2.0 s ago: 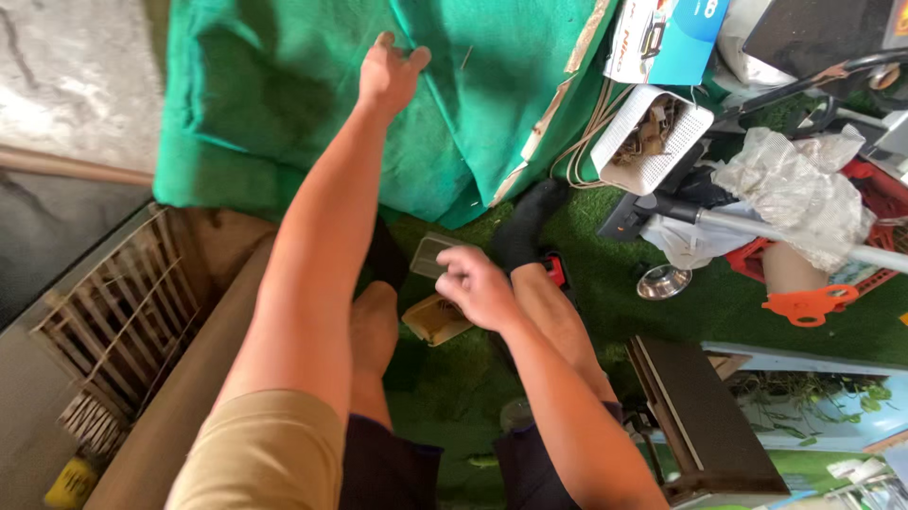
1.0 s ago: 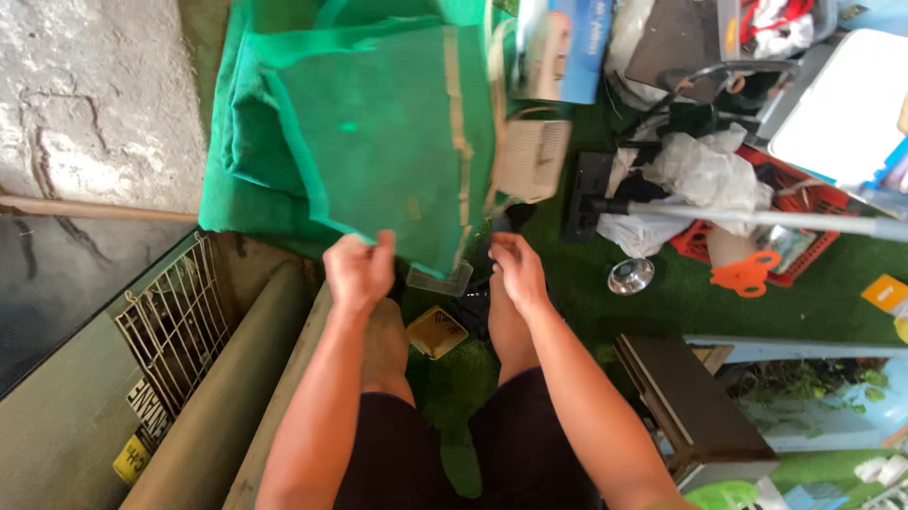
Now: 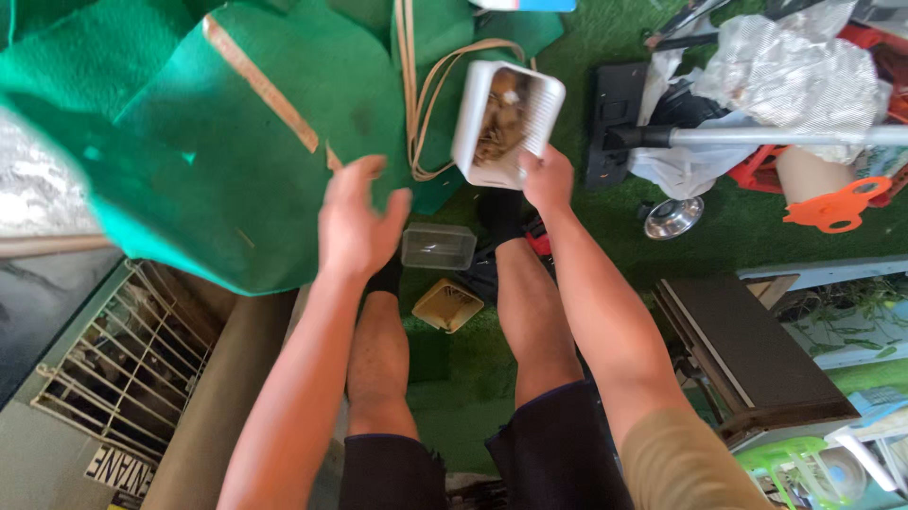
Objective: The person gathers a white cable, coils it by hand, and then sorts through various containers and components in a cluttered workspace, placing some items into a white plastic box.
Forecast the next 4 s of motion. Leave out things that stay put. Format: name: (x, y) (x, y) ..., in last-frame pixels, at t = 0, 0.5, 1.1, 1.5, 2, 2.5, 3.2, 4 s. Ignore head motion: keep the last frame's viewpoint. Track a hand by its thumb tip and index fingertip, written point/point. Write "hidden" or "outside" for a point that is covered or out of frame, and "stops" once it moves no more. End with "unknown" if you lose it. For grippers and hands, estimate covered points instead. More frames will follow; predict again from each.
white plastic basket of metal parts: (506, 123) (620, 140) (639, 270) (625, 270) (576, 219) (605, 211) stops
long white cable: (426, 99) (426, 99) (469, 251) (571, 256) (586, 177) (557, 209) (603, 466) (841, 471)
left hand: (398, 200)/(376, 165) (444, 117)/(401, 89) (494, 327)/(491, 314) (599, 331)/(620, 316) (626, 242)/(619, 225) (592, 282)/(595, 263) outside (545, 412)/(561, 381)
right hand: (520, 155)/(523, 148) (594, 187)/(599, 178) (573, 284)/(569, 280) (570, 274)/(566, 271) (558, 245)/(556, 241) (612, 270)/(643, 254) outside unknown

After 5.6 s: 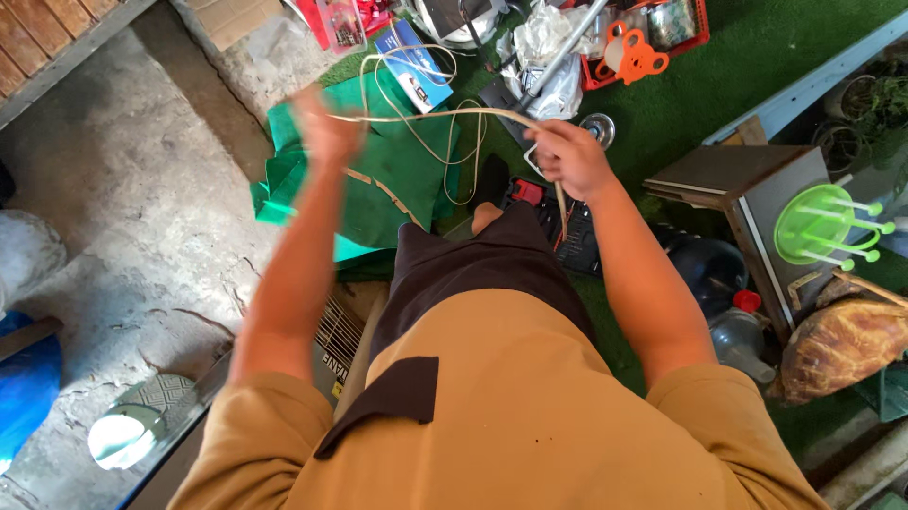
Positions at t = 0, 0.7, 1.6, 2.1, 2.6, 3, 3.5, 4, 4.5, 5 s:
long white cable: (447, 116) (480, 110) (483, 143) (518, 100) (501, 160) (499, 179) (569, 127) (557, 141) (521, 187) (504, 219)
left hand: (361, 107)/(314, 84) (405, 160)/(409, 161) (431, 150)/(444, 122) (432, 198)/(430, 202) (519, 175)/(512, 122) (487, 141)/(479, 143) (393, 165)/(386, 164) (474, 208)/(484, 189) (521, 178)/(531, 132) (479, 199)/(474, 195)
right hand: (543, 132)/(533, 137) (728, 77)/(717, 27) (570, 153)/(578, 175) (648, 79)/(633, 106) (525, 136)/(519, 163) (549, 144)/(544, 164) (694, 84)/(681, 116) (608, 93)/(592, 110) (585, 138)/(560, 168) (561, 181)/(563, 208)

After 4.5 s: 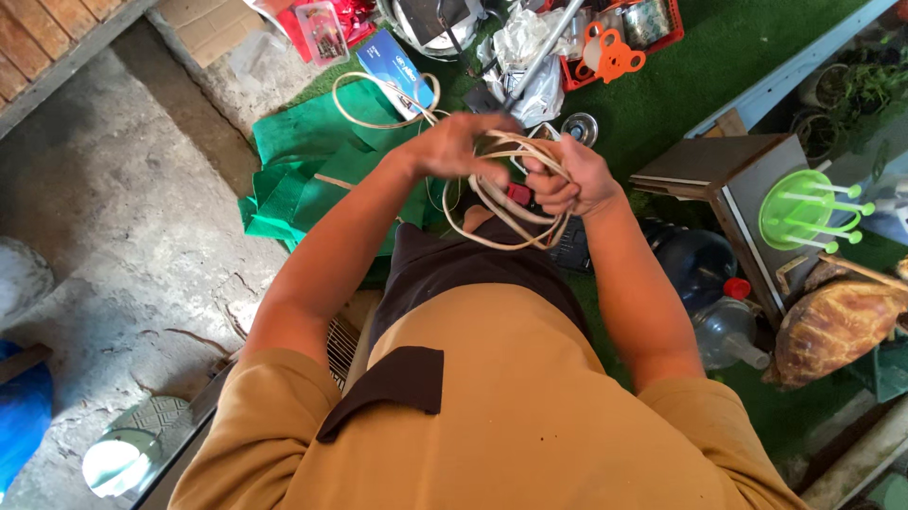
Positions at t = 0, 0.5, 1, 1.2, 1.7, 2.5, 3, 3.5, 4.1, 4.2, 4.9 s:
long white cable: (504, 187) (491, 220) (559, 167) (596, 141) (518, 147) (497, 184) (503, 196) (482, 210) (485, 196) (490, 189) (580, 101)
left hand: (503, 177)/(511, 133) (464, 201)/(459, 198) (401, 162)/(395, 160) (375, 156)/(369, 157) (484, 217)/(478, 217) (498, 169)/(503, 159) (476, 192)/(480, 134) (445, 190)/(447, 178) (434, 180)/(432, 175) (439, 184)/(441, 177) (390, 154)/(384, 143)
right hand: (563, 135)/(541, 166) (544, 180)/(547, 206) (629, 132)/(642, 156) (665, 108)/(670, 136) (553, 120)/(540, 141) (521, 139)/(520, 169) (559, 149)/(549, 175) (530, 160)/(516, 189) (524, 152)/(523, 183) (539, 141)/(538, 172) (664, 78)/(639, 110)

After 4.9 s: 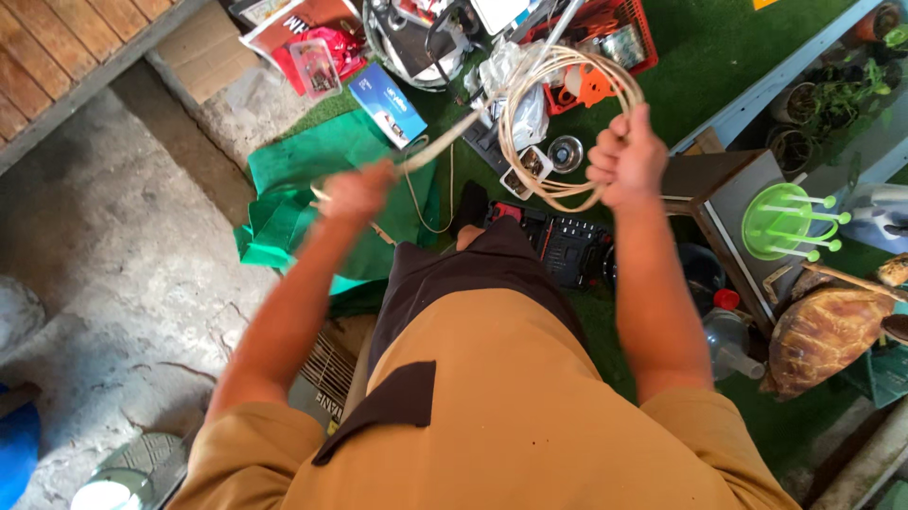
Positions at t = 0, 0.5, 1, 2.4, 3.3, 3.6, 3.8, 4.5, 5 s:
long white cable: (565, 127) (518, 129) (478, 192) (478, 167) (548, 180) (587, 146) (565, 144) (484, 199) (543, 159)
left hand: (385, 180)/(379, 170) (490, 229)/(484, 221) (463, 189)/(452, 143) (494, 218)/(494, 196) (382, 181)/(375, 183) (362, 207)/(361, 207) (399, 234)/(404, 230) (472, 168)/(457, 148) (398, 177)/(399, 175)
right hand: (641, 105)/(620, 135) (545, 141)/(529, 149) (504, 163)/(501, 183) (495, 173)/(483, 167) (603, 157)/(605, 176) (665, 124)/(646, 148) (613, 124)/(604, 141) (513, 178)/(498, 190) (606, 145)/(596, 164)

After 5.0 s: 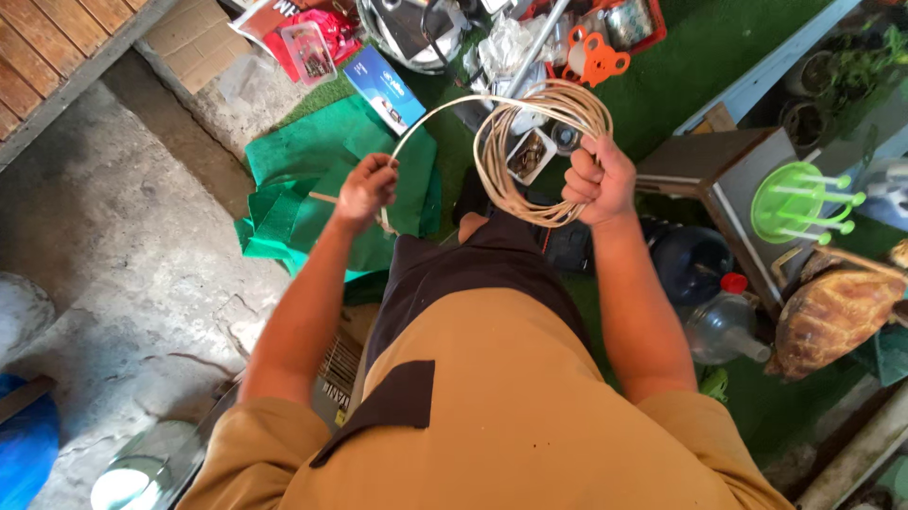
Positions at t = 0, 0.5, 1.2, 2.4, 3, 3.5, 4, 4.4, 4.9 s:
long white cable: (542, 152) (507, 127) (519, 113) (485, 175) (502, 168) (466, 237) (508, 129) (503, 125) (503, 97)
left hand: (395, 173)/(395, 170) (441, 144)/(459, 142) (401, 142)/(406, 139) (448, 184)/(434, 148) (381, 184)/(388, 180) (394, 49)/(406, 44) (477, 196)/(480, 187) (434, 197)/(430, 185) (507, 143)/(506, 121)
right hand: (607, 138)/(597, 157) (576, 134)/(566, 155) (591, 116)/(573, 149) (527, 138)/(527, 166) (511, 151)/(528, 152) (498, 246)/(486, 230) (558, 116)/(533, 108) (562, 111)/(540, 109) (539, 102)/(520, 113)

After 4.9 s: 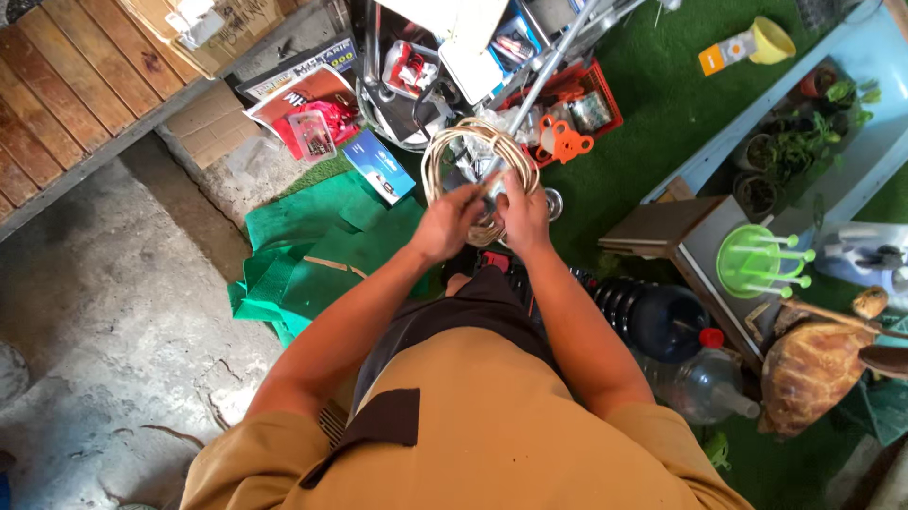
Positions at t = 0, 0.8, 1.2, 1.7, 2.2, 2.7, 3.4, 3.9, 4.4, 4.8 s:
long white cable: (480, 170) (464, 256) (462, 263) (470, 227) (450, 268) (460, 262) (455, 232) (459, 254) (460, 265) (459, 268)
left hand: (485, 207)/(483, 190) (461, 243)/(461, 243) (443, 221)/(450, 206) (477, 252)/(478, 236) (479, 232)/(467, 218) (458, 220)/(453, 192) (450, 233)/(444, 230) (444, 202)/(444, 204) (440, 219)/(443, 208) (448, 225)/(451, 214)
right hand: (510, 174)/(495, 183) (471, 261)/(487, 238) (477, 238)/(483, 230) (504, 213)/(497, 217) (474, 266)/(471, 253) (486, 250)/(486, 236) (483, 217)/(486, 202) (463, 243)/(476, 219) (462, 242)/(472, 226) (464, 243)/(473, 230)

